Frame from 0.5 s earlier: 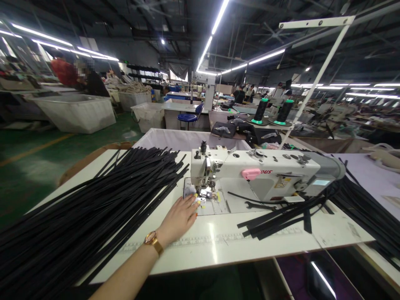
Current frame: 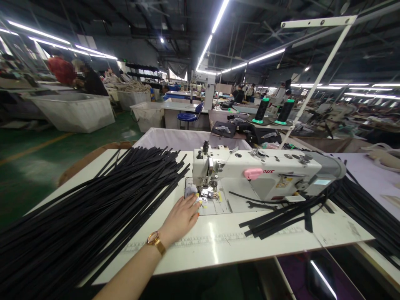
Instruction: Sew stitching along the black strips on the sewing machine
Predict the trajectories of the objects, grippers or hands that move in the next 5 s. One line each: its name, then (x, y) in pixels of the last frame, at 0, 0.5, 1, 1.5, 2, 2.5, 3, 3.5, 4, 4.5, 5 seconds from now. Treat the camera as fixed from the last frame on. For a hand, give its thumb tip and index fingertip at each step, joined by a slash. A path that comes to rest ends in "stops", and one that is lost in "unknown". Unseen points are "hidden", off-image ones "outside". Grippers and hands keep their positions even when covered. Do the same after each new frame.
black fabric strip: hidden (205, 241) (205, 235) (206, 236) (205, 237) (205, 235) (206, 237) (207, 232) stops
pink thread snips: hidden (219, 267) (211, 217) (208, 211) (206, 210) (207, 209) (207, 211) (211, 210) (215, 209) (219, 209) (229, 223)
left hand: (197, 213)/(202, 202) (194, 212)/(199, 200) (194, 212)/(200, 202) (196, 211)/(200, 200) (196, 210)/(200, 199) (196, 210)/(200, 200) (196, 210)/(200, 200) (196, 209)/(199, 198) (196, 208)/(199, 198) (190, 202)/(195, 195) (206, 169)/(206, 167)

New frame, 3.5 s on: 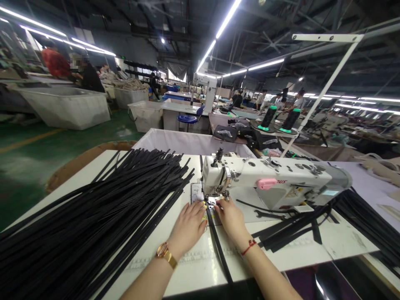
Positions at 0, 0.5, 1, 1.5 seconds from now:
pink thread snips: (223, 221) (226, 221) (230, 220) (241, 236)
left hand: (205, 220)/(208, 207) (205, 219)/(208, 207) (200, 212)/(204, 204) (224, 180)/(223, 177)
right hand: (218, 205)/(216, 204) (214, 203)/(212, 203) (232, 221)/(228, 219) (240, 239)/(237, 233)

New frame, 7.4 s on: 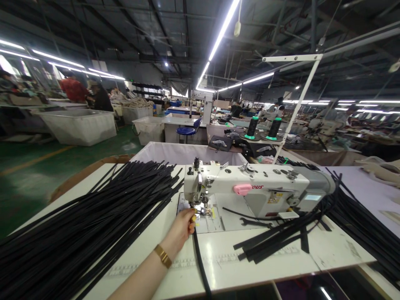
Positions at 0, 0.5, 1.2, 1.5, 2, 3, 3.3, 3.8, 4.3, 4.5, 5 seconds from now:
pink thread snips: hidden hidden outside (227, 278) (223, 241) stops
left hand: (197, 209)/(194, 212) (206, 260)/(206, 271) (217, 270)/(213, 275) (214, 267)/(211, 271) (183, 213)/(183, 217) (188, 207)/(188, 209) stops

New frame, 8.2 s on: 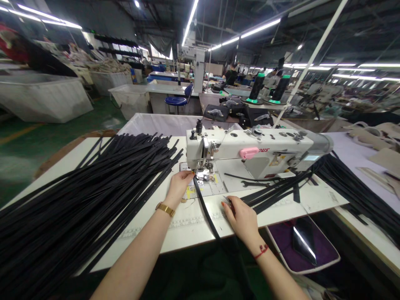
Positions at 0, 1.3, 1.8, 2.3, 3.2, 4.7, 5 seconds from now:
right hand: (226, 203)/(227, 200) (226, 203)/(228, 201) (226, 203)/(228, 200) (227, 204)/(228, 201) (227, 204)/(228, 201) (300, 163)/(296, 158) (292, 156)/(287, 154)

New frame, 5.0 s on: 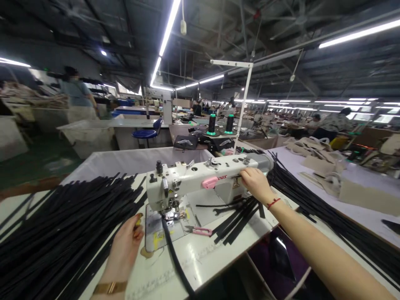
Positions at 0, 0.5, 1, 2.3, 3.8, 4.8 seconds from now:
right hand: (243, 178)/(240, 177) (241, 178)/(240, 174) (240, 178)/(240, 176) (253, 169)/(250, 171) (166, 222)/(166, 228) (162, 218)/(163, 223)

